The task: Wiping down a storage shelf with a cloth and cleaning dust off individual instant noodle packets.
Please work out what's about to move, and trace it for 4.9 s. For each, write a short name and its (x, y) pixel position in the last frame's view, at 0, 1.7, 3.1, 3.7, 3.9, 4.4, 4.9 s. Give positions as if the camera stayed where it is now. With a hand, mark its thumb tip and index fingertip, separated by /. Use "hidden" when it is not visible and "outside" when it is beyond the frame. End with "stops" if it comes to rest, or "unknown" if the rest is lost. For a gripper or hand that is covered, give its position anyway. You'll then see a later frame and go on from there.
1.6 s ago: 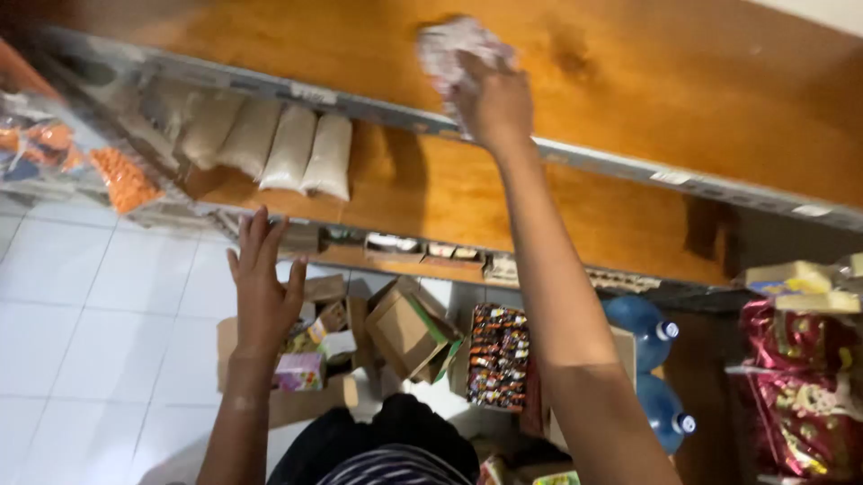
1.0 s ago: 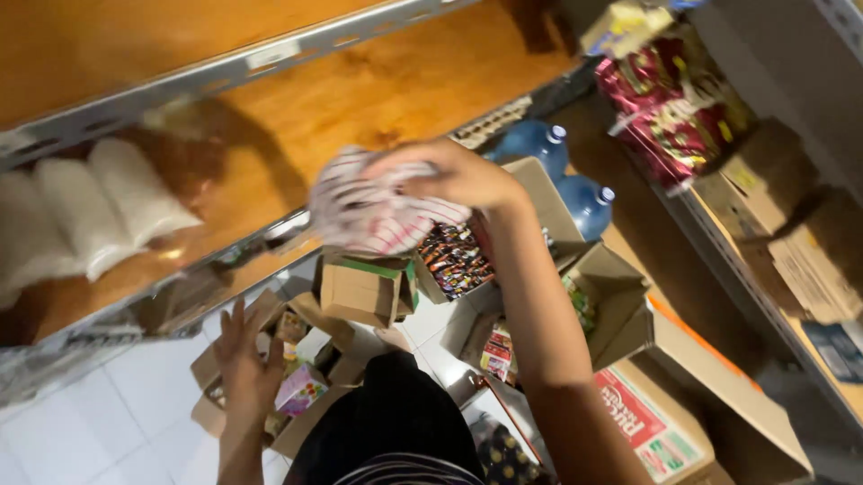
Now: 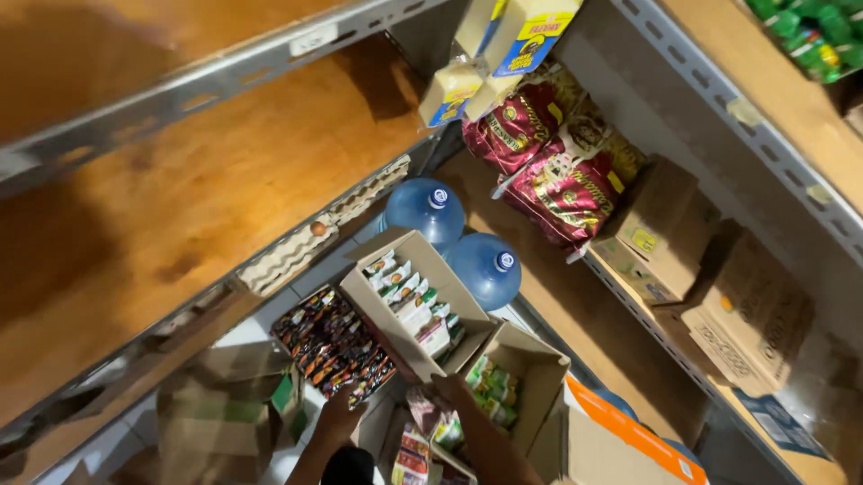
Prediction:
red and white checked cloth: (426, 407) hidden (60, 146) outside outside outside outside
open cardboard box of noodle packets: (415, 304) (290, 322) (43, 296) outside stops
pink and white noodle packet: (431, 334) (317, 372) (11, 313) outside stops
pink and white noodle packet: (414, 314) (287, 331) outside outside stops
left hand: (365, 401)/(355, 382) (249, 388)/(258, 384) outside outside outside outside unknown
right hand: (427, 377)/(432, 391) (414, 428)/(397, 419) (137, 153)/(123, 112) outside outside outside outside

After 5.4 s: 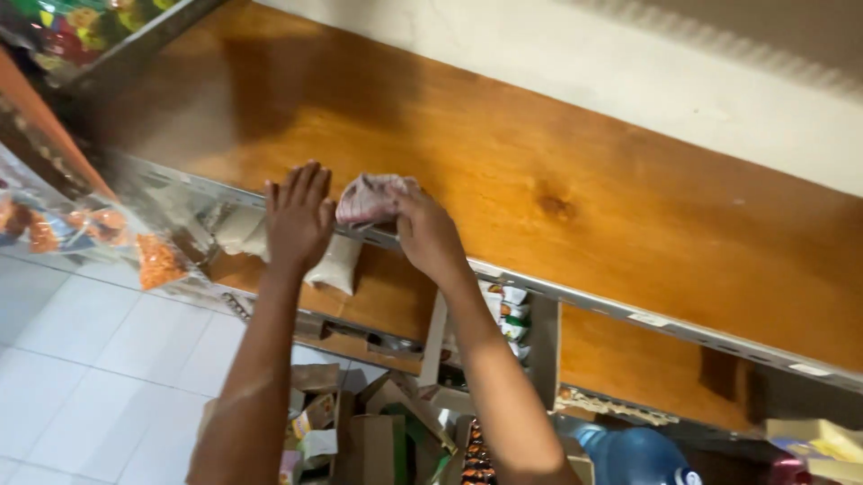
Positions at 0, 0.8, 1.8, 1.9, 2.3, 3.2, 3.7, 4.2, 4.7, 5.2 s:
red and white checked cloth: (372, 201) (396, 203) (294, 147) (339, 166) (206, 97) (439, 206) (529, 224) (601, 246) (695, 269) (831, 298)
left hand: (329, 201)/(324, 170) (449, 216)/(443, 180) (331, 174)/(337, 154) (358, 186)/(370, 163) (240, 109)/(239, 104) (380, 155)/(387, 139) (417, 190)/(413, 166) (534, 223)/(529, 190) (601, 257)/(584, 217) (597, 260)/(587, 217)
right hand: (413, 215)/(400, 186) (470, 214)/(473, 184) (468, 214)/(469, 187) (467, 215)/(468, 189) (469, 218)/(471, 190) (406, 202)/(427, 172) (518, 248)/(514, 226) (566, 255)/(588, 235) (661, 272)/(677, 259) (788, 304)/(818, 261)

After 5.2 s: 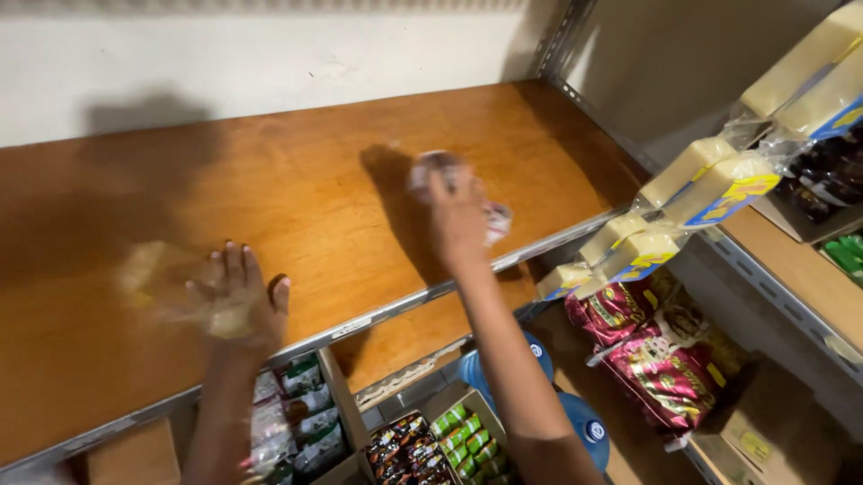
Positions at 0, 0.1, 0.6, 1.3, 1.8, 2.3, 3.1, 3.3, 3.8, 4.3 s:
red and white checked cloth: (456, 193) (398, 214) (450, 184) (477, 173) (578, 185) (540, 148) (606, 165) (585, 143) (487, 228) (396, 169)
left hand: (282, 282)/(241, 249) (281, 282)/(241, 249) (362, 258)/(319, 225) (360, 248)/(336, 214) (362, 250)/(339, 214) (365, 254)/(344, 218) (374, 256)/(349, 224) (376, 255)/(351, 223) (375, 258)/(349, 226) (363, 259)/(339, 227)
right hand: (438, 215)/(429, 170) (404, 236)/(393, 209) (430, 198)/(430, 176) (478, 191)/(475, 176) (561, 181)/(563, 176) (518, 160)/(516, 142) (574, 164)/(582, 150) (559, 147)/(561, 132) (508, 222)/(483, 214) (377, 191)/(366, 168)

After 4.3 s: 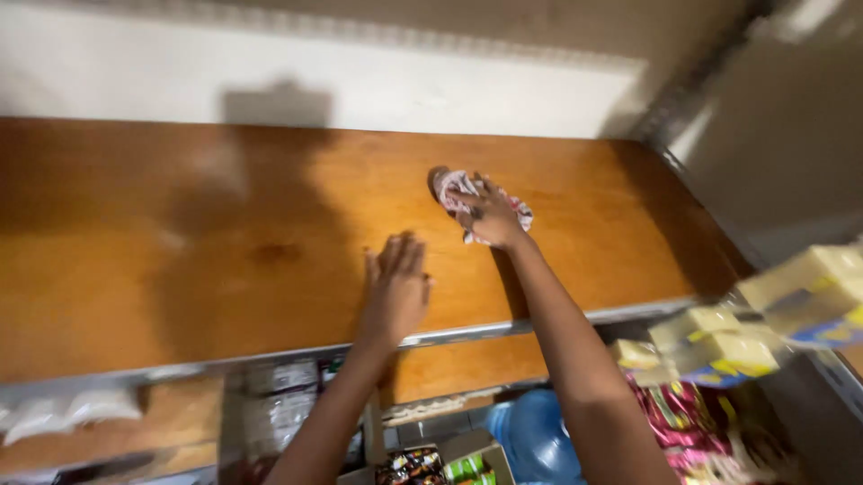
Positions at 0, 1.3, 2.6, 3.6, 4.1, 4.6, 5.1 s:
red and white checked cloth: (481, 205) outside outside (346, 347) (405, 389) (306, 347) outside
left hand: (430, 282)/(416, 246) outside outside (45, 362)/(3, 312) (237, 448)/(233, 420) outside/(206, 459) outside
right hand: (459, 221)/(454, 197) (107, 314)/(75, 294) outside (379, 355)/(372, 319) (443, 413)/(429, 386) (367, 376)/(337, 350) (159, 466)/(139, 468)

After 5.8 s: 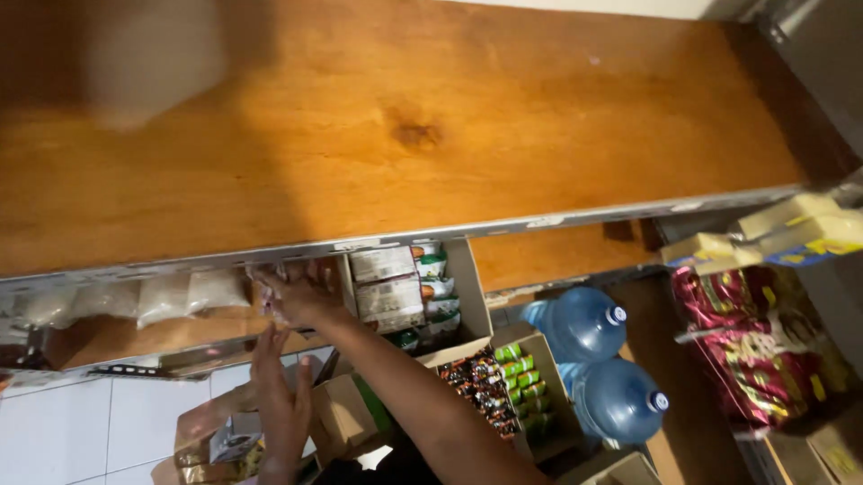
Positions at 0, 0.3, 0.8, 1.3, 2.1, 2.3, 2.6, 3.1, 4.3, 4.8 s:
red and white checked cloth: (283, 286) (326, 286) stops
pink and white noodle packet: (390, 302) (390, 302) (409, 294) (534, 270) (516, 265) (519, 263) (535, 263) stops
pink and white noodle packet: (382, 264) (382, 264) (382, 264) (382, 264) (382, 264) (382, 264) (382, 264) (388, 277) (546, 280) (497, 272)
left hand: (304, 354)/(284, 329) (354, 344)/(334, 312) (412, 334)/(402, 308) (447, 336)/(437, 319) (411, 388)/(414, 371) (425, 382)/(427, 366) (417, 341)/(414, 324) (399, 282)/(398, 268) (480, 322)/(465, 289) (418, 364)/(417, 341)
right hand: (271, 302)/(263, 269) (405, 281)/(398, 262) (423, 300)/(419, 281) (497, 294)/(511, 281) (480, 281)/(484, 286) (485, 285)/(494, 283) (501, 297)/(518, 282) (523, 333)/(532, 313) (545, 310)/(549, 295) (498, 282)/(513, 282)

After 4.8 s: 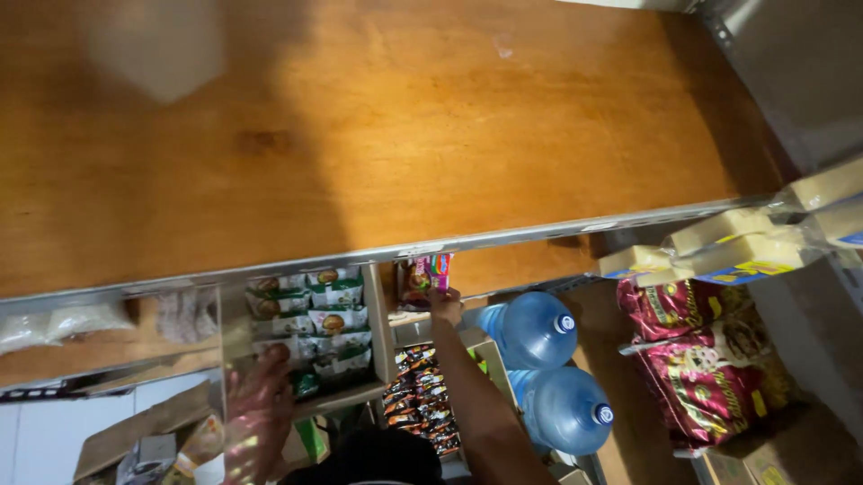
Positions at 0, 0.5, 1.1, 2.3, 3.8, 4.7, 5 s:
green Indomie noodle packet: hidden hidden hidden (333, 324) (439, 145) stops
green Indomie noodle packet: hidden hidden hidden hidden (338, 336) (594, 200) (536, 138)
left hand: (287, 388)/(287, 361) (255, 353)/(258, 324) (272, 381)/(277, 366) (273, 362)/(276, 350) (263, 366)/(262, 347) (255, 358)/(242, 325) (248, 358)/(252, 330)
right hand: (429, 288)/(445, 288) (446, 293)/(450, 284) (327, 319)/(331, 296) (340, 342)/(324, 303) (339, 359)/(339, 341) (591, 251)/(629, 193) (552, 187)/(553, 129)

